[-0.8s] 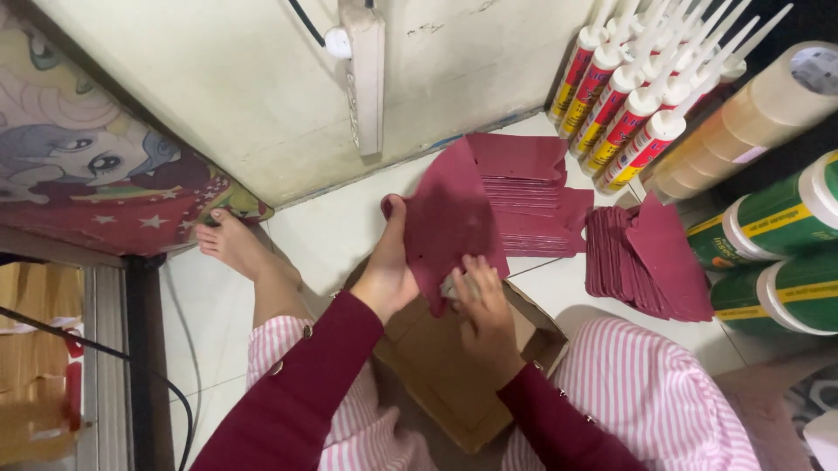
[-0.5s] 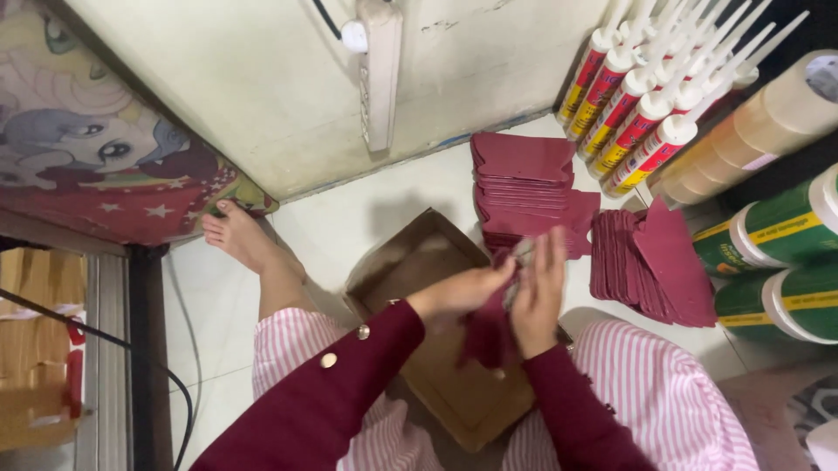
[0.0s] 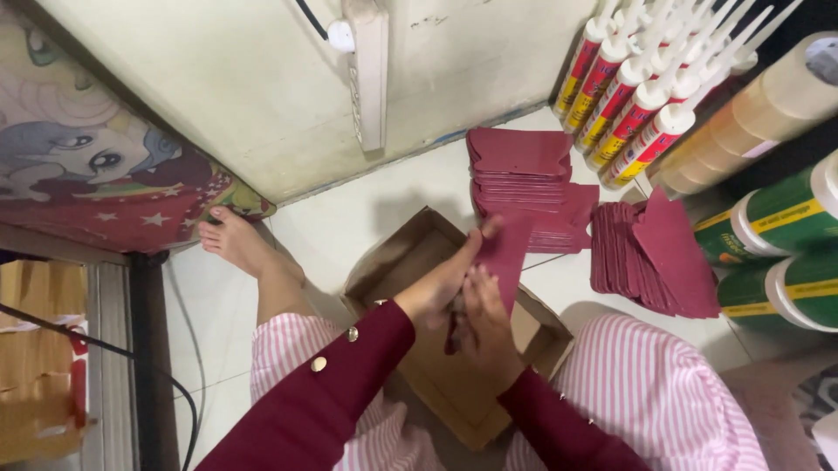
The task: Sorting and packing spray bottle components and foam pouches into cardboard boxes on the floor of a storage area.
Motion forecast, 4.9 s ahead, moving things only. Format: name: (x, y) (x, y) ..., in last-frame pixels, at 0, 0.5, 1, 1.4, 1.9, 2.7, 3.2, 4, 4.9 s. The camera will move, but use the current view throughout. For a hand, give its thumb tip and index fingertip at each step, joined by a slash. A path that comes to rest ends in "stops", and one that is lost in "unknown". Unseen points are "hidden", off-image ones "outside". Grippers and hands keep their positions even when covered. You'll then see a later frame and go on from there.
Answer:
maroon foam pouch: (501, 262) (488, 273) (493, 280) (486, 301) (479, 299) (496, 283) (508, 289) (477, 282) (459, 291)
crumpled grey cloth: (461, 301) (526, 273) (536, 279) (560, 256) (547, 250) (564, 252) (481, 453) (474, 319) (498, 285)
left hand: (474, 228)/(503, 286) (477, 198)/(496, 217) (501, 215)/(503, 219) (512, 244)/(513, 251) (475, 237)/(487, 239) (483, 241)/(482, 245) (468, 318)/(477, 300) (487, 261)/(494, 239) (452, 244)/(461, 286)
right hand: (464, 315)/(464, 280) (539, 257)/(538, 239) (542, 248)/(539, 251) (576, 245)/(564, 237) (560, 247)/(550, 236) (562, 243)/(577, 234) (472, 446)/(470, 443) (472, 328)/(487, 279) (498, 287)/(514, 246)

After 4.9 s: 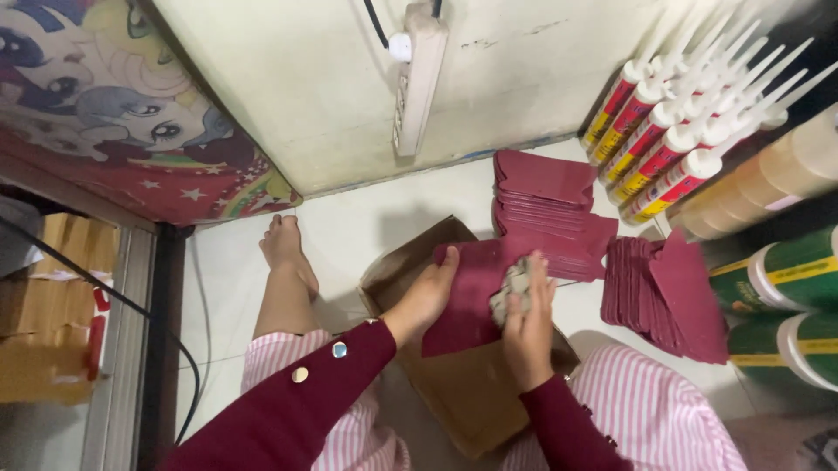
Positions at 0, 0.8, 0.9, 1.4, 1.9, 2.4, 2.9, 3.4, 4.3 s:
maroon foam pouch: (471, 296) (469, 315) (478, 311) (454, 295) (420, 286) (432, 278) stops
crumpled grey cloth: (512, 290) (509, 283) (531, 280) (494, 287) (464, 307) (493, 304) (552, 244) (569, 231) (544, 294)
maroon foam pouch: (545, 177) (545, 177) (545, 177) (545, 177) (545, 177) (545, 177) (545, 177) (550, 175) (479, 351)
left hand: (479, 239)/(478, 285) (484, 263)/(482, 299) (481, 269)/(482, 293) (434, 313)/(465, 288) (423, 352)/(412, 335) (442, 344)/(441, 325) (461, 330)/(458, 319) (485, 290)/(479, 299) (495, 277)/(507, 283)
right hand: (512, 292)/(532, 256) (512, 283)/(523, 250) (533, 279)/(544, 250) (480, 289)/(496, 273) (454, 314)/(459, 294) (512, 284)/(493, 275) (553, 216)/(559, 184) (574, 212)/(567, 201) (510, 311)/(595, 290)

